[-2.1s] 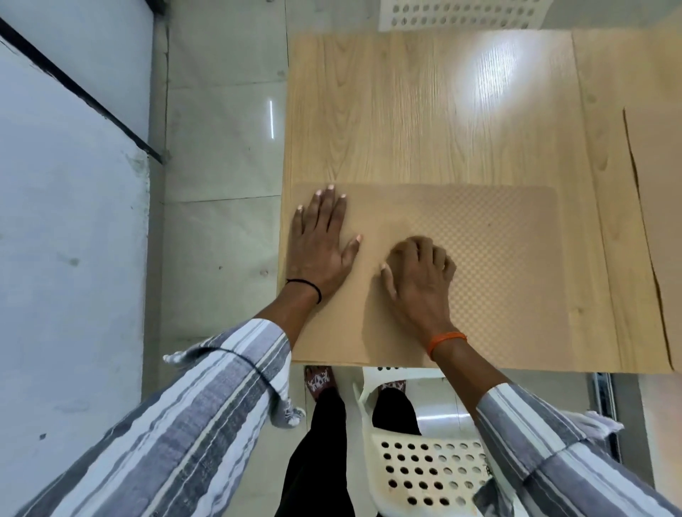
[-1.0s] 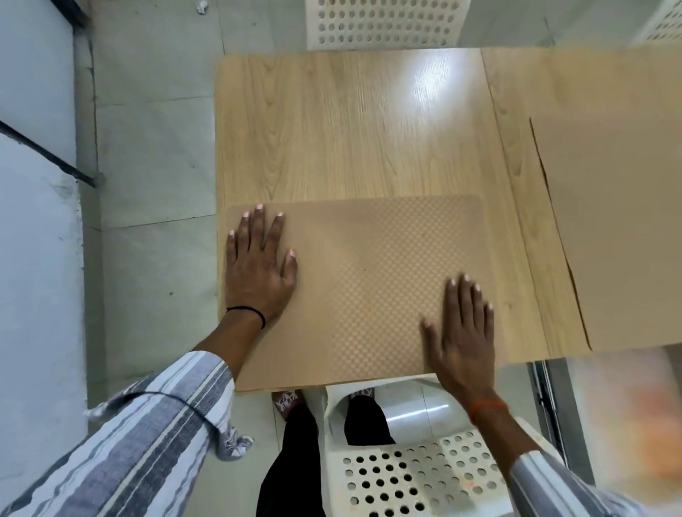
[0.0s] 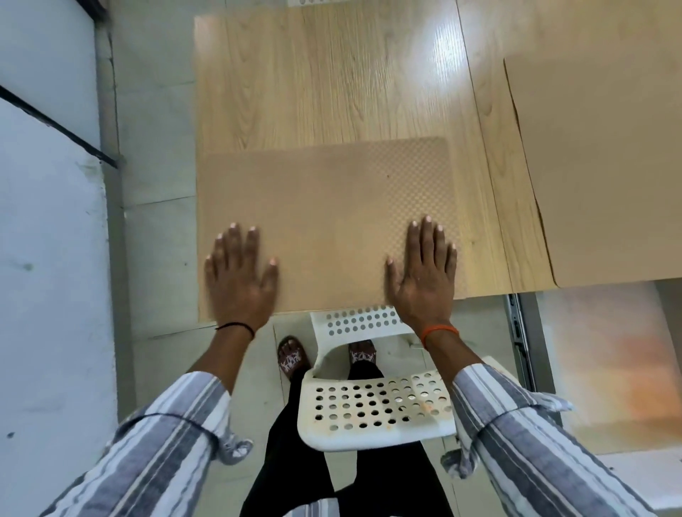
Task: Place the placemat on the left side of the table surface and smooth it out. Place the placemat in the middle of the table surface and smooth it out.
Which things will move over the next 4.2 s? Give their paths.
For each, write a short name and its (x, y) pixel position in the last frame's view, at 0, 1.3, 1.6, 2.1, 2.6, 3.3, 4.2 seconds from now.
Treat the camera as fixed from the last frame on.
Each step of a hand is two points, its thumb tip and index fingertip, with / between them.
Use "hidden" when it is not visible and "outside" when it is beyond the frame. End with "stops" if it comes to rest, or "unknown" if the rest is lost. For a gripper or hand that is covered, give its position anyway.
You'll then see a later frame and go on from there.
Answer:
left hand: (269, 263)/(248, 229) (243, 267)/(224, 236) (248, 260)/(225, 234) (346, 270)/(359, 265) (465, 327)/(479, 327) (566, 292)/(560, 286) (571, 247)/(575, 251)
right hand: (395, 258)/(421, 225) (395, 257)/(419, 222) (399, 254)/(418, 224) (425, 262)/(414, 250) (567, 365)/(549, 353) (641, 319)/(645, 304) (602, 277)/(598, 263)

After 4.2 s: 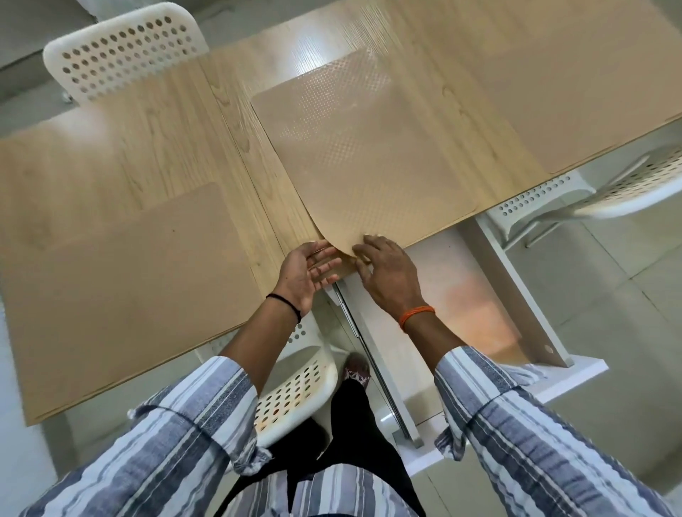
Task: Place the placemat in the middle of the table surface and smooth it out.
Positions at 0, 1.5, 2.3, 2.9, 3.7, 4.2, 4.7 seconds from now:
tan textured placemat: (357, 149) (358, 147) (351, 147) (352, 159) (231, 220) (63, 304) (15, 254)
left hand: (314, 244)/(331, 244) (319, 240)/(320, 239) (314, 219)/(308, 190) (281, 219)/(294, 190) (91, 311)/(92, 269) outside outside
right hand: (355, 259)/(357, 246) (372, 240)/(367, 240) (432, 192)/(445, 179) (434, 193)/(432, 182) (277, 241)/(269, 189) (24, 368)/(22, 308) outside

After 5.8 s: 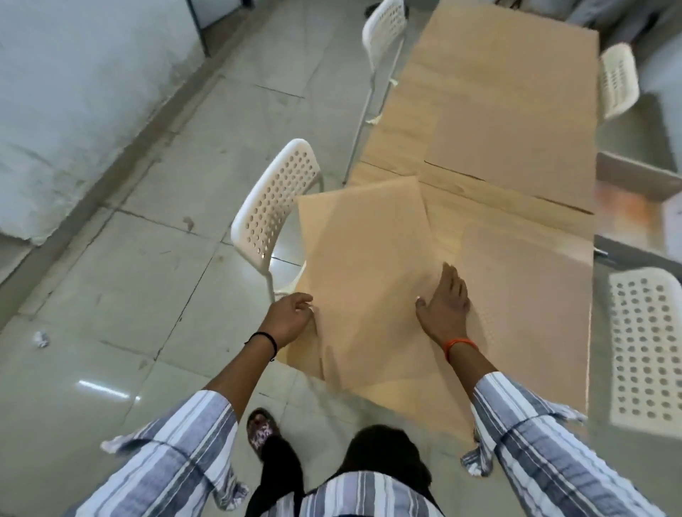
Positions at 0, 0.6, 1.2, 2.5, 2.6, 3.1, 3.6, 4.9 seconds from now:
tan textured placemat: (375, 282) (367, 272) (362, 276) (373, 274) stops
left hand: (307, 309)/(312, 299) (314, 247)/(329, 231) (333, 237)/(362, 226) (350, 226)/(377, 224) (350, 226)/(377, 224) (350, 227)/(377, 225) (402, 256)/(430, 256) (404, 261)/(435, 264)
right hand: (420, 300)/(447, 268) (339, 295)/(372, 289) (326, 287)/(360, 294) (332, 283)/(359, 295) (333, 283)/(360, 295) (336, 284)/(363, 293) (367, 284)/(383, 297) (319, 319)/(337, 350)

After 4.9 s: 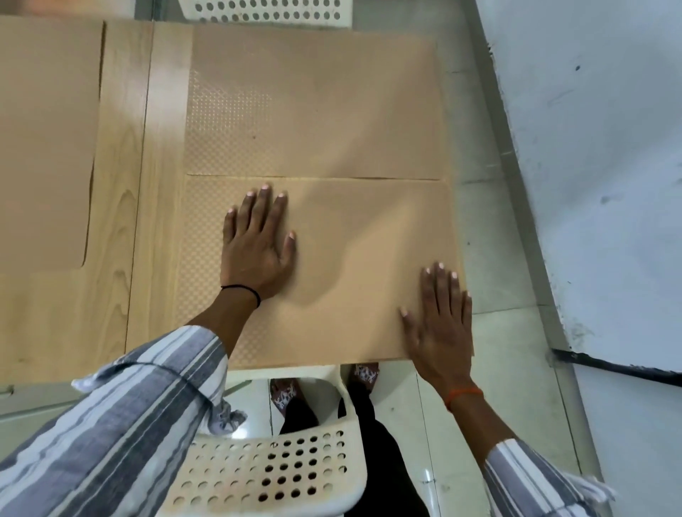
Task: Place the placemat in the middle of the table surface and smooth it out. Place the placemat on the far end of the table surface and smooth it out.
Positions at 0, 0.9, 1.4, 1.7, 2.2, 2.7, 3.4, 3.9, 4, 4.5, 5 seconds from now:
left hand: (287, 235)/(277, 195) (347, 314)/(337, 275) (237, 305)/(217, 267) (219, 303)/(195, 268) (219, 304)/(191, 270) (220, 304)/(193, 270) (74, 354)/(102, 335) outside outside outside outside
right hand: (407, 308)/(433, 272) (417, 309)/(434, 277) (414, 317)/(412, 278) (282, 280)/(266, 249) (204, 246)/(184, 211) (202, 232)/(203, 206) (214, 331)/(197, 327) (8, 483)/outside outside outside outside/(27, 197)

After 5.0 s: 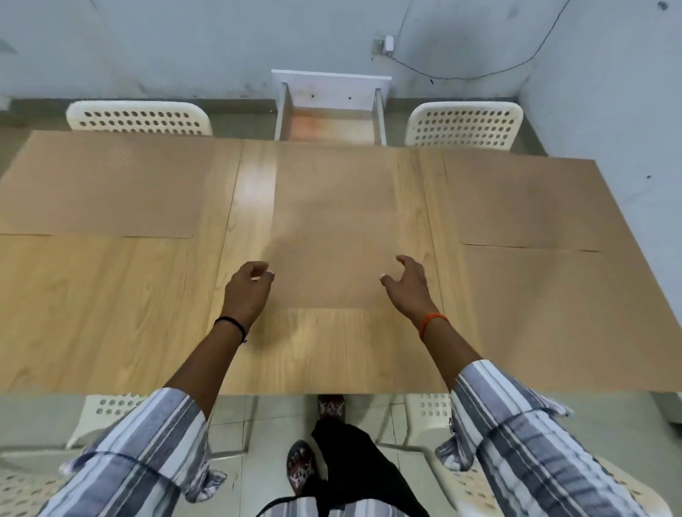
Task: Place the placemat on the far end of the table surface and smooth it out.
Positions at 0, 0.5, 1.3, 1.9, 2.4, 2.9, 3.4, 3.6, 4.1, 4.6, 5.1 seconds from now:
tan textured placemat: (332, 219) (336, 218) (332, 200) (213, 238) (70, 330) (56, 346) (71, 315) (73, 314) (70, 318) (61, 320) (40, 311)
left hand: (270, 271)/(270, 264) (275, 234)/(271, 229) (268, 221)/(273, 210) (140, 299)/(138, 287) (7, 422)/(4, 422) (4, 432)/(15, 435) (38, 412)/(46, 416) (28, 399)/(27, 402) (29, 405)/(33, 346) (31, 399)/(33, 346) outside
right hand: (384, 275)/(398, 256) (388, 244)/(404, 232) (395, 224)/(395, 216) (288, 230)/(281, 223) (140, 285)/(128, 274) (85, 325)/(86, 281) (85, 415)/(90, 341) (97, 412)/(90, 341) (98, 410)/(87, 342) (71, 404)/(105, 349) (55, 398)/(73, 350)

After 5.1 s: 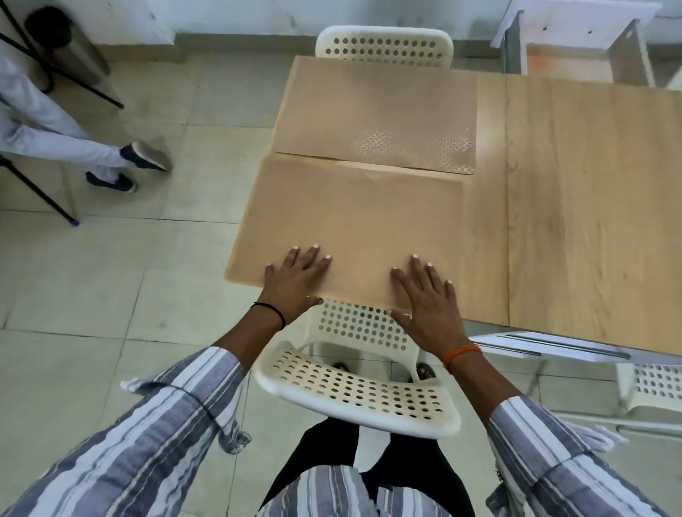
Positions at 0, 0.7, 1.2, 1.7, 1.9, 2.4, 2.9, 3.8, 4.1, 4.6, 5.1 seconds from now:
left hand: (321, 299)/(328, 253) (322, 298)/(328, 250) (338, 297)/(340, 251) (340, 272)/(336, 243) (340, 217)/(339, 190) (346, 191)/(345, 164) (340, 191)/(343, 163) (341, 192)/(343, 166) (404, 266)/(405, 238) (300, 247)/(290, 220) (325, 205)/(317, 182)
right hand: (391, 308)/(399, 268) (387, 298)/(401, 259) (399, 298)/(412, 258) (401, 290)/(416, 257) (394, 241)/(411, 212) (356, 192)/(359, 166) (375, 195)/(387, 168) (423, 271)/(452, 246) (432, 272)/(453, 246) (433, 272)/(450, 247) (422, 281)/(409, 245)

